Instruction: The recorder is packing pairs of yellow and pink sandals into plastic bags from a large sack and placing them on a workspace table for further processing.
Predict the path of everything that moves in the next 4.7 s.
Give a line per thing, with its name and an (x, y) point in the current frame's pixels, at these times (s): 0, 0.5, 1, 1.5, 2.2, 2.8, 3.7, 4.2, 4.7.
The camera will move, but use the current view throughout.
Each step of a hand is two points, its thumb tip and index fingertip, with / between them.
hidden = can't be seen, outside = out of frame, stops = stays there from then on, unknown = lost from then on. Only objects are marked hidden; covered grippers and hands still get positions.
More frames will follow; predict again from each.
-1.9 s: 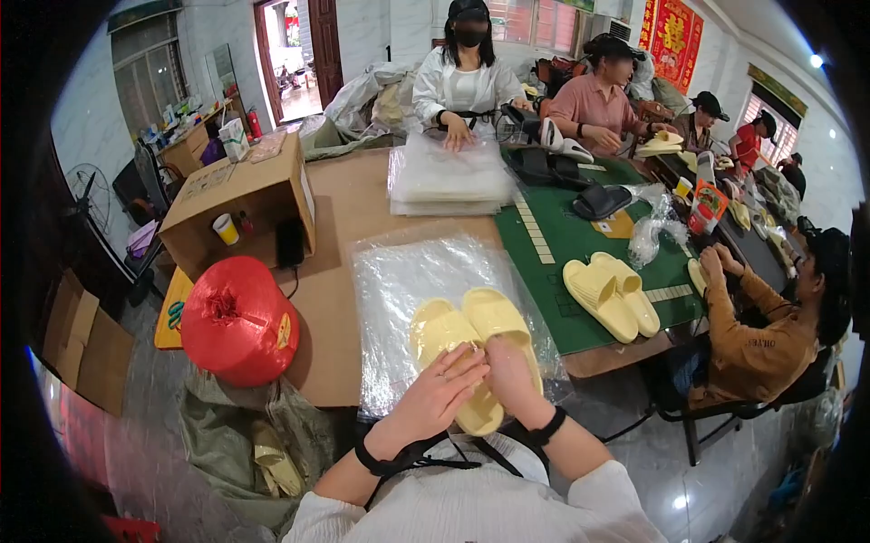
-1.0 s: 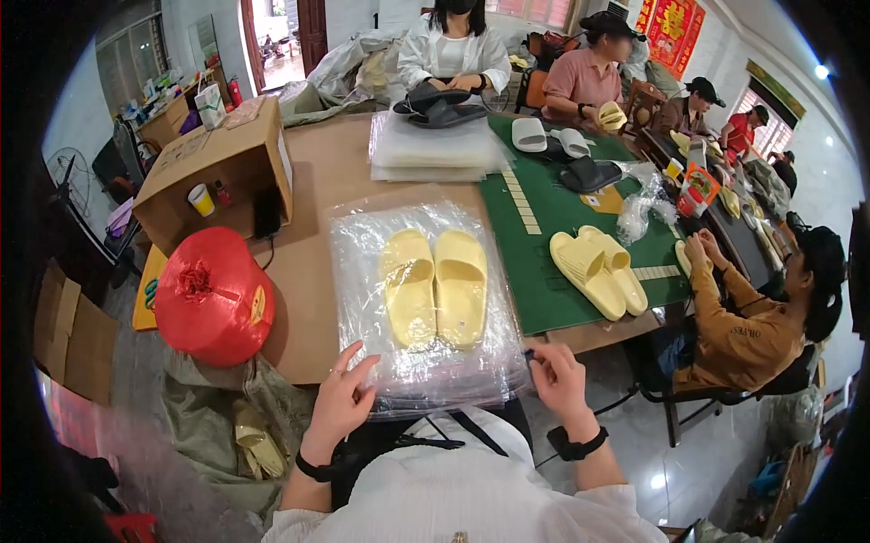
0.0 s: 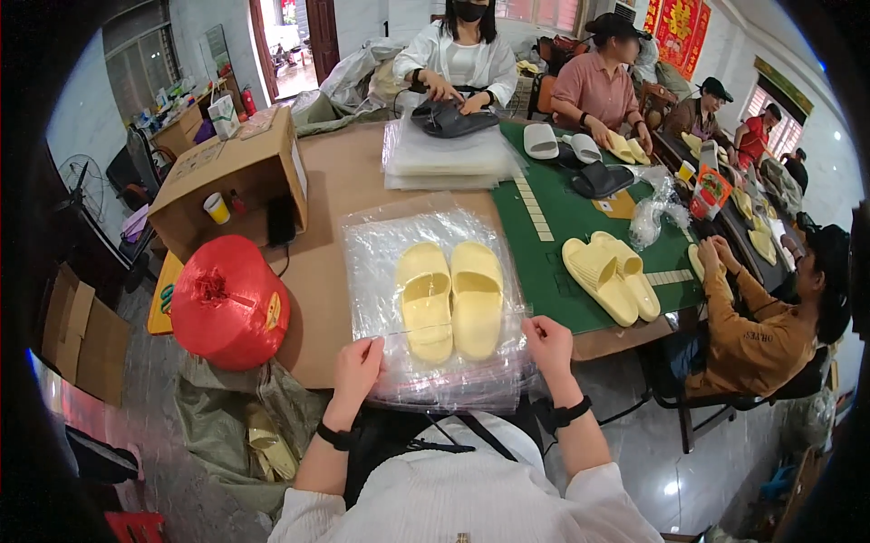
pair of yellow sandals: (450, 300) (449, 295) (450, 296) (451, 291) (468, 289) (189, 400) (282, 445) hidden hidden
clear plastic bag: (436, 299) (438, 297) (436, 293) (433, 290) (475, 283) (194, 399) (285, 446) hidden hidden
left hand: (381, 342)/(382, 361) (386, 339)/(385, 355) (419, 341)/(398, 332) (436, 321)/(414, 311) (444, 356)/(433, 319) (217, 464)/(205, 447) (306, 407)/(303, 404) (294, 438)/(283, 435) (414, 364)/(415, 331)
right hand: (525, 326)/(527, 328) (439, 370)/(440, 332) (473, 342)/(487, 311) (475, 341)/(488, 312) (486, 350)/(507, 321) (498, 332)/(500, 325) (495, 339)/(497, 336) (491, 343)/(494, 339) (511, 337)/(516, 326)

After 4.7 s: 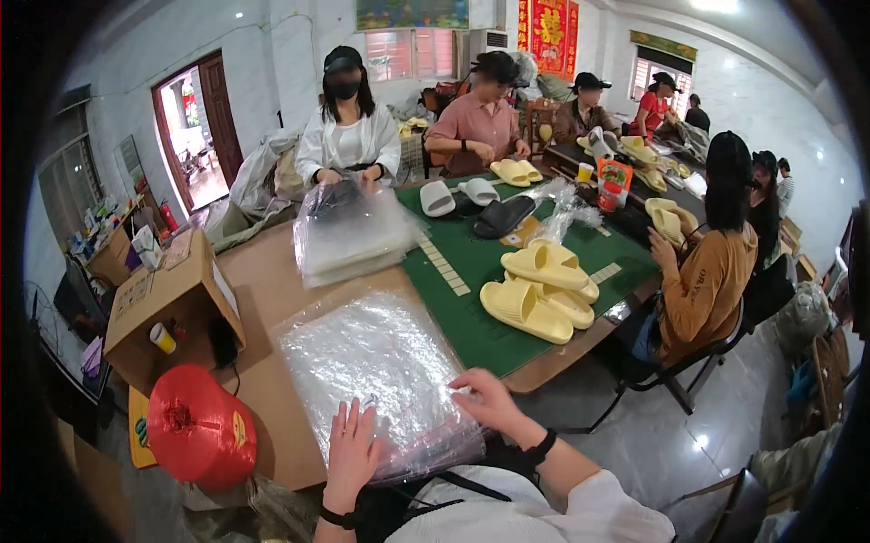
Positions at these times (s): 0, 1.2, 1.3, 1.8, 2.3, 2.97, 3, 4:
pair of yellow sandals: (533, 310) (429, 296) (409, 334) (405, 363) (404, 362) (407, 375) (406, 375) (516, 325)
left hand: (380, 442)/(371, 413) (379, 440)/(371, 414) (379, 440)/(371, 413) (390, 440)/(375, 417) (390, 440)/(376, 415) (391, 440)/(377, 414) (390, 440)/(376, 414) (371, 425)/(373, 424)
right hand: (460, 391)/(461, 380) (484, 313)/(490, 296) (455, 340)/(462, 321) (436, 402)/(447, 374) (443, 385)/(441, 358) (410, 370)/(416, 365) (409, 373)/(417, 368) (514, 335)/(510, 327)

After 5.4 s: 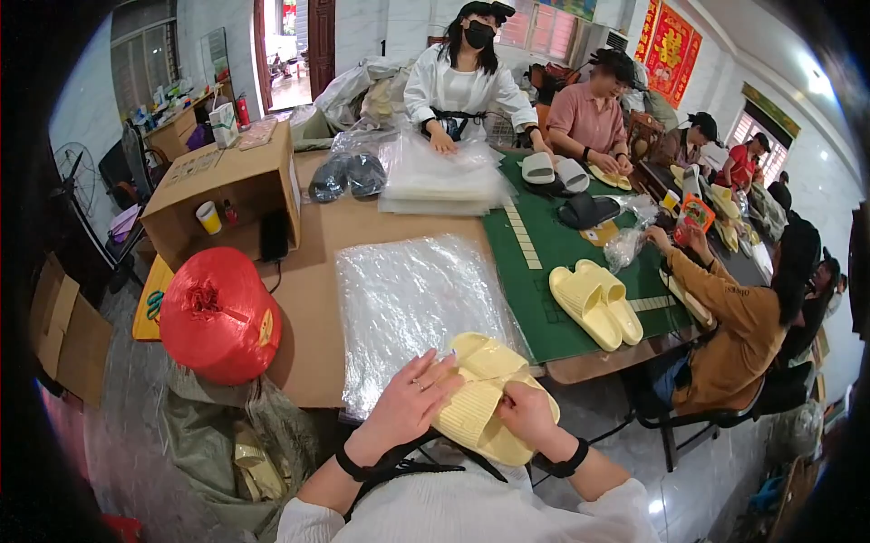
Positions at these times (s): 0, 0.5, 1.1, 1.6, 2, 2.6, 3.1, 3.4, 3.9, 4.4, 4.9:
pair of yellow sandals: (489, 398) (472, 357) (439, 296) (438, 308) (436, 310) (438, 306) (440, 307) (431, 324) (409, 316) (393, 307) (204, 390)
clear plastic bag: (420, 322) (434, 312) (435, 320) (429, 325) (430, 330) (433, 326) (430, 323) (425, 324) (414, 321) (397, 307) (205, 396)
left hand: (441, 398)/(460, 378) (456, 395)/(477, 370) (468, 419)/(493, 401) (403, 401)/(405, 376) (379, 373)/(371, 393) (363, 365)/(371, 366) (373, 368)/(370, 361) (373, 368)/(371, 362) (374, 367)/(375, 358) (381, 371)/(380, 349) (226, 453)/(224, 437)
right hand: (496, 405)/(506, 400) (482, 375)/(493, 370) (442, 300)/(450, 299) (437, 376)/(441, 352) (539, 363)/(532, 374) (523, 335)/(519, 339) (530, 334)/(527, 331) (498, 344)/(496, 347) (466, 359)/(480, 343) (434, 383)/(458, 354) (458, 386)/(466, 341)

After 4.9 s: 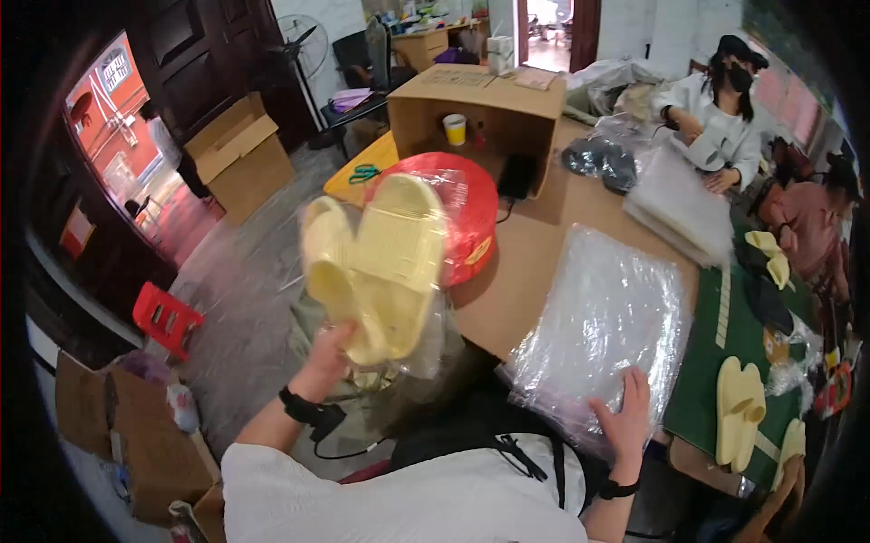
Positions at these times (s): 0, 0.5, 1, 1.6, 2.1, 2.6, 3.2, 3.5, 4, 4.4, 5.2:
pair of yellow sandals: (375, 266) (373, 342) (375, 347) hidden hidden hidden hidden hidden hidden hidden hidden
pair of yellow sandals: (739, 411) (739, 411) (739, 411) (739, 411) (739, 411) (739, 411) (728, 404) (703, 397) (611, 378) stops
clear plastic bag: (375, 271) (373, 342) (375, 347) hidden hidden hidden hidden hidden hidden hidden hidden
left hand: (356, 328)/(363, 314) (367, 367)/(355, 354) (403, 343)/(395, 338) (377, 313)/(365, 302) (563, 371)/(583, 352) (561, 374)/(574, 348) (563, 377)/(575, 349) (563, 376)/(575, 348) (556, 374)/(572, 351) stops
right hand: (596, 404)/(630, 370) (594, 404)/(625, 372) (595, 404)/(625, 376) (587, 396)/(619, 375) (581, 390)/(614, 368) (662, 398)/(677, 389) (726, 397)/(735, 405) (708, 394)/(712, 403) (604, 375)/(611, 383) stops

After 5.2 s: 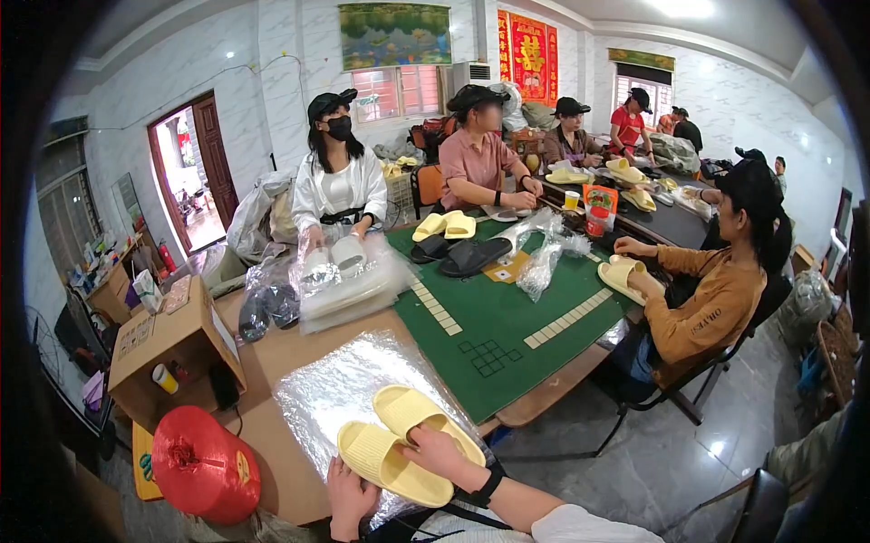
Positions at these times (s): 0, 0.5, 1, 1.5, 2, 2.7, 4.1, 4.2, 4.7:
pair of yellow sandals: (408, 443) (408, 443) (408, 443) (433, 440) (497, 408) (457, 470) (405, 429) (393, 424) (379, 419)
left hand: (377, 479)/(369, 460) (377, 478)/(368, 460) (376, 477)/(367, 460) (402, 492)/(372, 453) (386, 460)/(380, 446) (393, 457)/(396, 438) (423, 479)/(427, 457) (427, 490)/(436, 467) (377, 496)/(375, 470)
right hand: (402, 450)/(413, 442) (401, 450)/(412, 441) (401, 449)/(415, 444) (444, 443)/(452, 440) (509, 411)/(510, 400) (458, 472)/(466, 464) (410, 434)/(413, 435) (393, 426)/(402, 426) (375, 419)/(380, 403)

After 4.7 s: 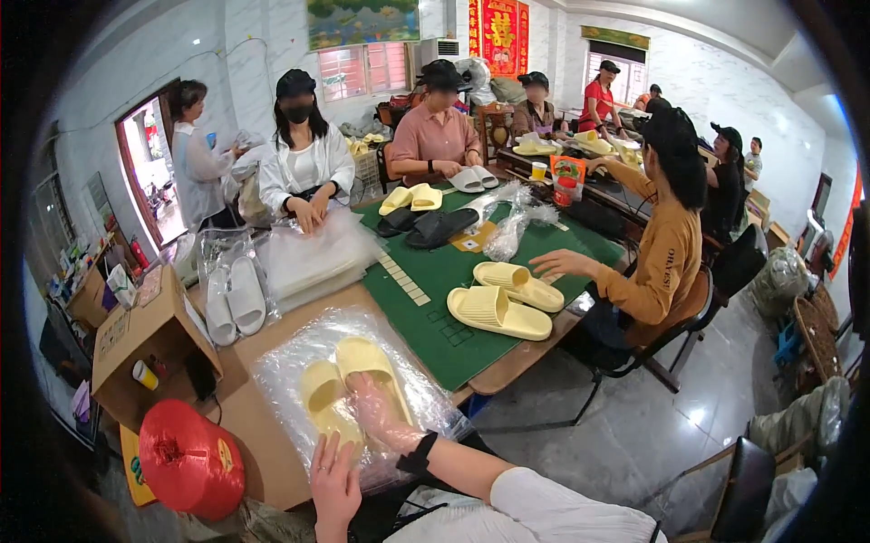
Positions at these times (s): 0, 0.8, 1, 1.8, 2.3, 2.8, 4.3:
left hand: (357, 472)/(353, 445) (351, 446)/(324, 436) (336, 449)/(322, 434) (320, 450)/(309, 433) (330, 477)/(315, 453) (345, 490)/(344, 481) (349, 431)/(339, 426)
right hand: (349, 394)/(353, 377) (395, 454)/(377, 432) (411, 440)/(389, 422) (382, 490)/(369, 476) (456, 407)/(441, 398) (453, 423)/(443, 419) (404, 421)/(404, 403)

